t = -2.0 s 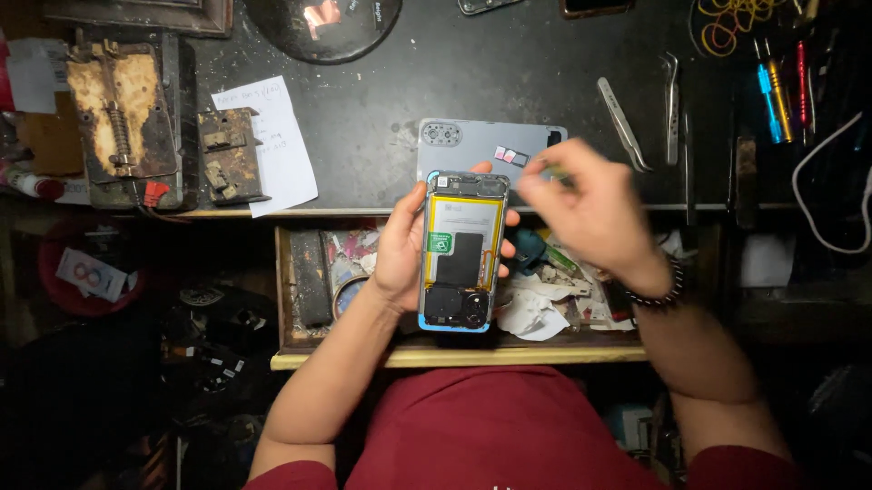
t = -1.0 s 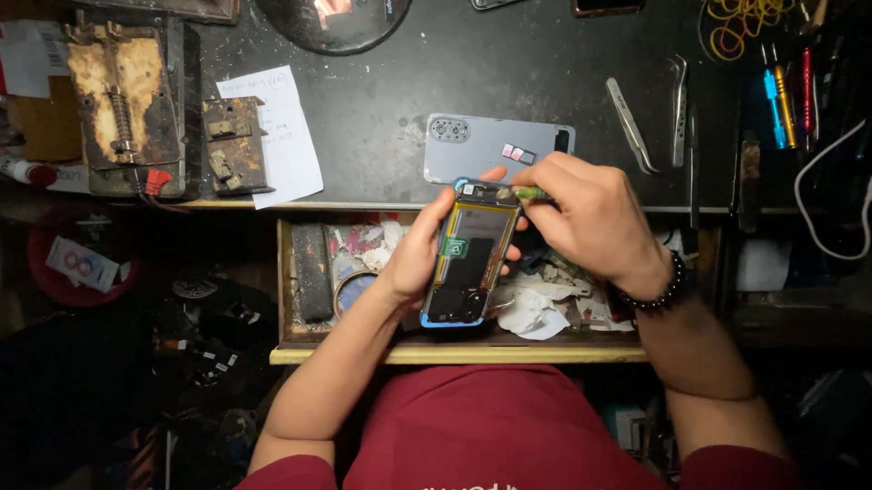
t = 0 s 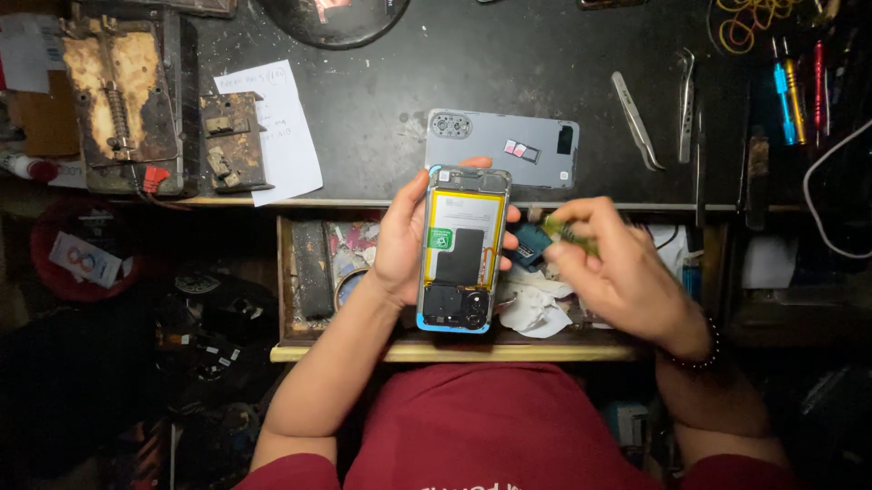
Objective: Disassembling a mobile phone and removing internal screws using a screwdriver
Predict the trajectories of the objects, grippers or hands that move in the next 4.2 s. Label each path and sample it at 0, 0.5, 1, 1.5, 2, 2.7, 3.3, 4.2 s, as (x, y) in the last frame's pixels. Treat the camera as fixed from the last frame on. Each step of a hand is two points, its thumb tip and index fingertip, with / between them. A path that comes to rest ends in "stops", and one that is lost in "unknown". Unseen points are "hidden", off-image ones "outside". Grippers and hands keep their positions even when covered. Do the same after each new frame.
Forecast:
green precision screwdriver: (575, 238) (547, 210) (578, 193) (545, 206) (509, 198) (510, 194) (498, 183) (487, 182)
left hand: (427, 174)/(496, 161) (424, 173)/(502, 180) (417, 165)/(495, 173) (417, 168)/(487, 155) (419, 173)/(487, 161) (429, 180)/(485, 168) (414, 174)/(475, 159) (415, 176)/(475, 160)
right hand: (556, 258)/(554, 223) (554, 218)/(536, 199) (567, 197)/(558, 170) (535, 206)/(523, 182) (520, 205)/(506, 186) (508, 207)/(543, 197) (494, 188)/(540, 192) (492, 186)/(523, 188)

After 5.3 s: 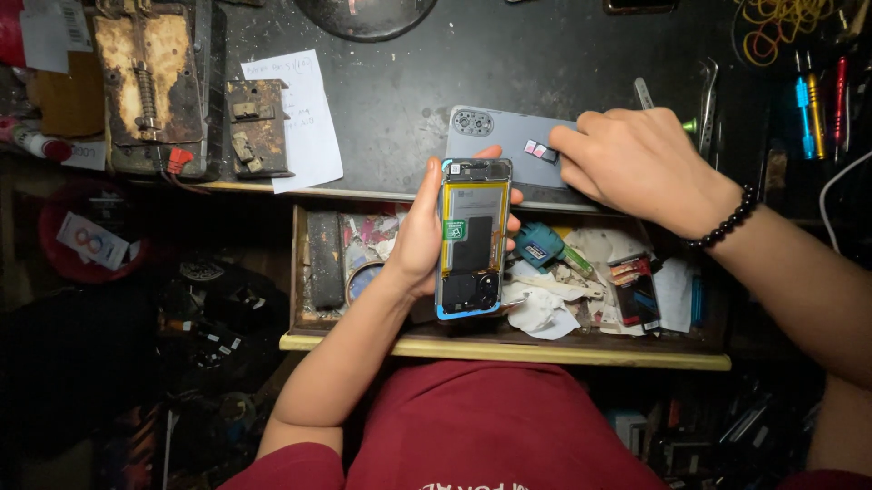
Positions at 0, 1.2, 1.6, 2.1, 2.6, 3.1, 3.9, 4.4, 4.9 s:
green precision screwdriver: (620, 140) (538, 173) (536, 178) (527, 172) (529, 172) (528, 173) (527, 173) (579, 155) (629, 145)
left hand: (435, 160)/(500, 152) (432, 156)/(511, 176) (447, 167)/(520, 197) (447, 167)/(521, 197) (442, 165)/(522, 198) (439, 164)/(520, 197) (437, 165)/(514, 189) (436, 164)/(516, 189) (433, 159)/(521, 191)
right hand: (557, 159)/(579, 153) (553, 187)/(544, 158) (552, 191)/(575, 198) (569, 187)/(551, 168) (536, 182)/(576, 190) (553, 181)/(564, 180) (567, 159)/(570, 180) (594, 160)/(606, 155) (571, 167)/(585, 156)

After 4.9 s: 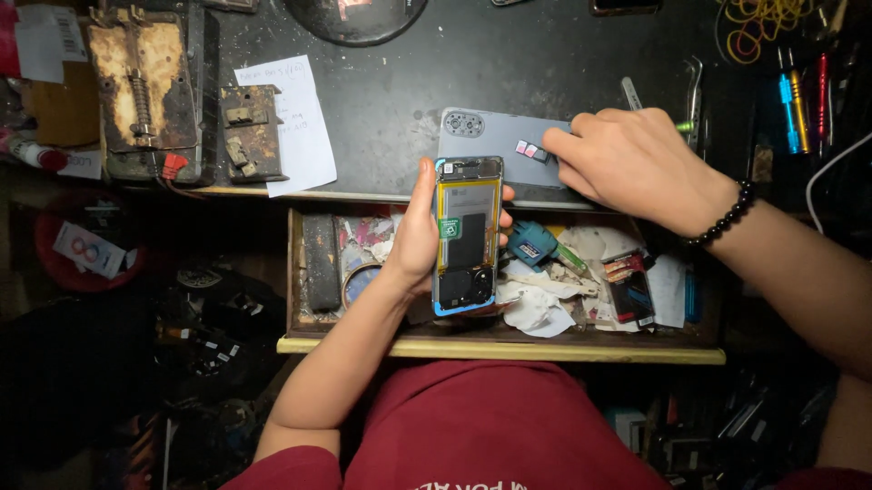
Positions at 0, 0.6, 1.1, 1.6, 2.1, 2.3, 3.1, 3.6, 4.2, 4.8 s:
green precision screwdriver: (616, 140) (572, 162) (535, 180) (522, 186) (514, 182) (523, 188) (523, 188) (524, 184) (526, 179) (555, 161)
left hand: (424, 157)/(512, 188) (429, 158)/(508, 181) (428, 160)/(507, 181) (436, 167)/(514, 196) (439, 168)/(513, 198) (444, 168)/(516, 199) (439, 167)/(515, 198) (434, 166)/(512, 195) stops
right hand: (560, 164)/(573, 152) (560, 174)/(546, 140) (540, 191)/(547, 175) (540, 194)/(563, 203) (547, 200)/(548, 194) (533, 202)/(565, 208) (539, 193)/(564, 207) (536, 186)/(556, 186) (527, 180)/(562, 185) (562, 175)/(572, 155)

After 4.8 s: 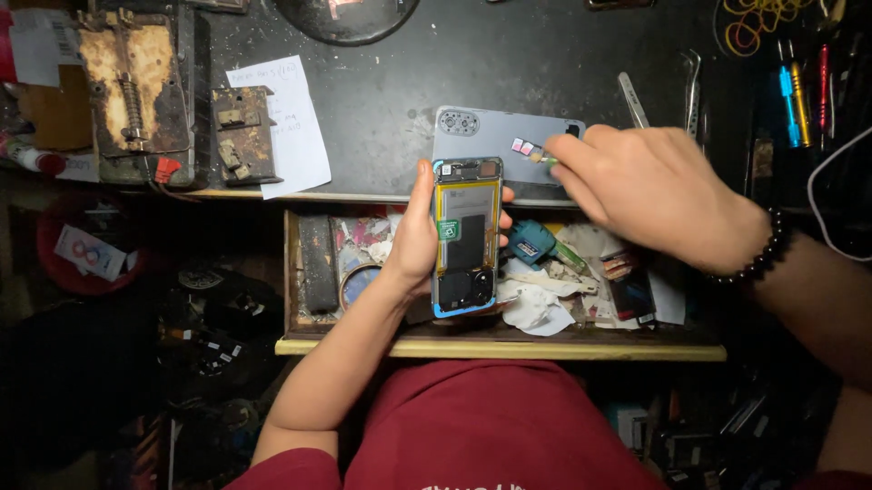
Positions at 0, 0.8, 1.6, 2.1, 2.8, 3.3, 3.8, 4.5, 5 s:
green precision screwdriver: (550, 159) (529, 176) (525, 179) (562, 154) (608, 139) (529, 166) (500, 174) (485, 175) (507, 193)
left hand: (426, 164)/(506, 187) (421, 160)/(499, 175) (422, 161)/(501, 175) (421, 159)/(506, 187) (417, 158)/(511, 191) (421, 158)/(504, 180) (420, 158)/(504, 184) (428, 160)/(477, 138) (450, 181)/(484, 146)
right hand: (558, 173)/(568, 152) (541, 186)/(545, 169) (539, 190)/(538, 169) (570, 165)/(584, 154) (550, 156)/(565, 153) (547, 181)/(525, 147) (513, 185)/(512, 166) (500, 191)/(507, 172) (537, 211)/(521, 192)

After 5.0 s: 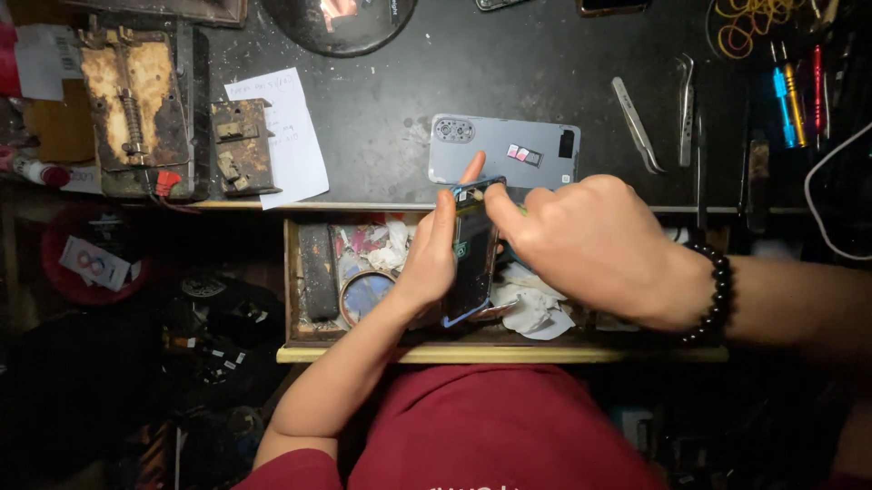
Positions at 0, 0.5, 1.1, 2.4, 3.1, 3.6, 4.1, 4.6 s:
green precision screwdriver: (501, 203) (492, 199) (482, 192) (604, 142) (542, 167) (493, 186) (507, 195) (503, 197)
left hand: (444, 192)/(478, 156) (438, 186)/(474, 153) (430, 180)/(470, 151) (422, 177)/(470, 153) (421, 172)/(473, 151) (427, 173)/(484, 156) (442, 181)/(487, 160) (449, 186)/(487, 162)
right hand: (531, 219)/(515, 201) (501, 213)/(534, 221) (501, 199)/(525, 207) (552, 162)/(566, 157) (556, 183)/(526, 147) (510, 196)/(500, 173) (511, 210)/(548, 212) (519, 214)/(533, 203)

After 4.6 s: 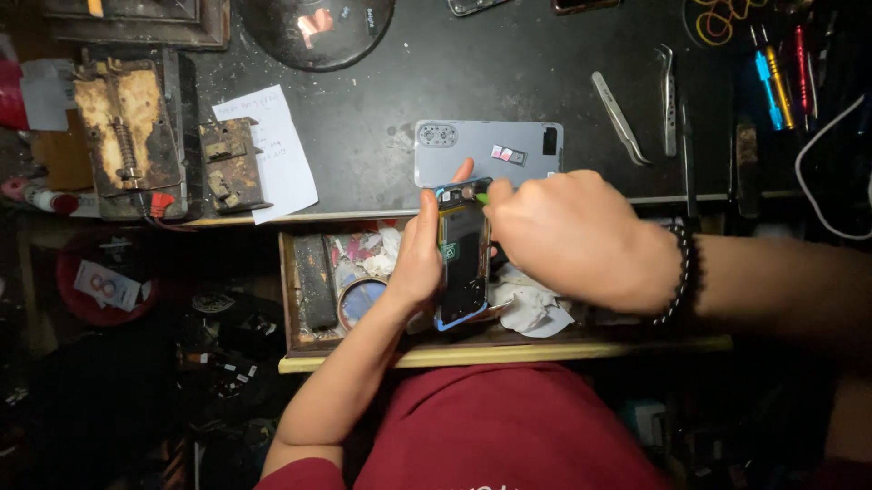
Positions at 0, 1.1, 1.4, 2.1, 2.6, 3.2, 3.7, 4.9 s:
green precision screwdriver: (484, 199) (480, 196) (470, 195) (471, 191) (471, 189) (477, 184) (542, 153) (464, 194)
left hand: (428, 191)/(467, 165) (422, 192)/(462, 163) (424, 193)/(465, 165) (417, 189)/(460, 160) (416, 188)/(458, 159) (411, 185)/(459, 160) (407, 182)/(458, 160) (414, 179)/(462, 154)
right hand: (499, 214)/(514, 202) (483, 216)/(519, 204) (499, 219)/(499, 200) (496, 204)/(487, 201) (478, 193)/(507, 204) (492, 205)/(512, 194) (546, 161)/(555, 155) (485, 208)/(470, 184)

